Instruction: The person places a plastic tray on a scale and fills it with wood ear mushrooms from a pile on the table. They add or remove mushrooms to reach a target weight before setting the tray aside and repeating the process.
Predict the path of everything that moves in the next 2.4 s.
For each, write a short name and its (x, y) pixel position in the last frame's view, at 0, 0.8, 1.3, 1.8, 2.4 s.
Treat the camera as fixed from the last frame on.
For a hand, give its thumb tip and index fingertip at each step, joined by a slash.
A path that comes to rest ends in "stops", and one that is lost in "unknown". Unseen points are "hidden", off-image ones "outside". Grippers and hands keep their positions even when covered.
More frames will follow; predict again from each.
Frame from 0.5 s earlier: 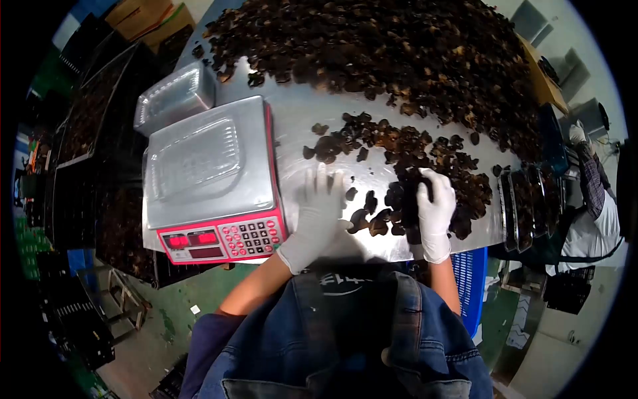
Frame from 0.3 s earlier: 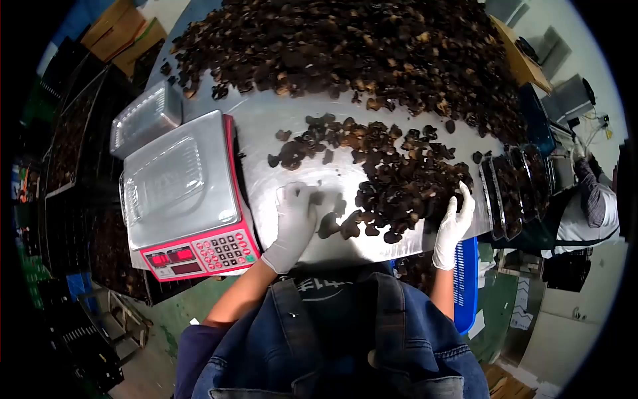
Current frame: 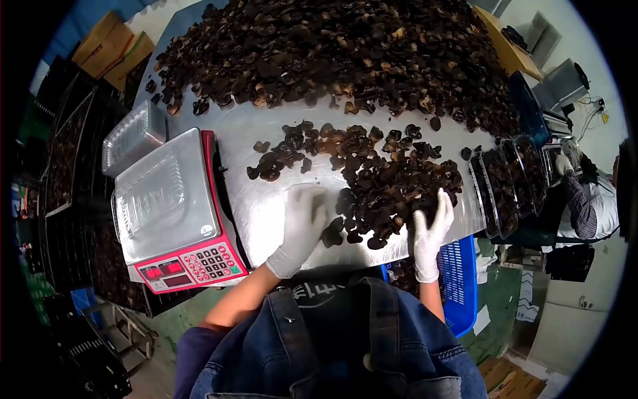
handful of dark wood ear mushrooms: hidden (394, 203) (207, 175) (137, 191) (124, 201)
left hand: (321, 210)/(322, 193) (383, 202)/(390, 190) (206, 188)/(194, 159) (138, 202)/(127, 180) (127, 225)/(107, 187)
right hand: (415, 212)/(441, 191) (405, 210)/(402, 189) (223, 174)/(197, 151) (147, 198)/(137, 172) (145, 213)/(123, 175)

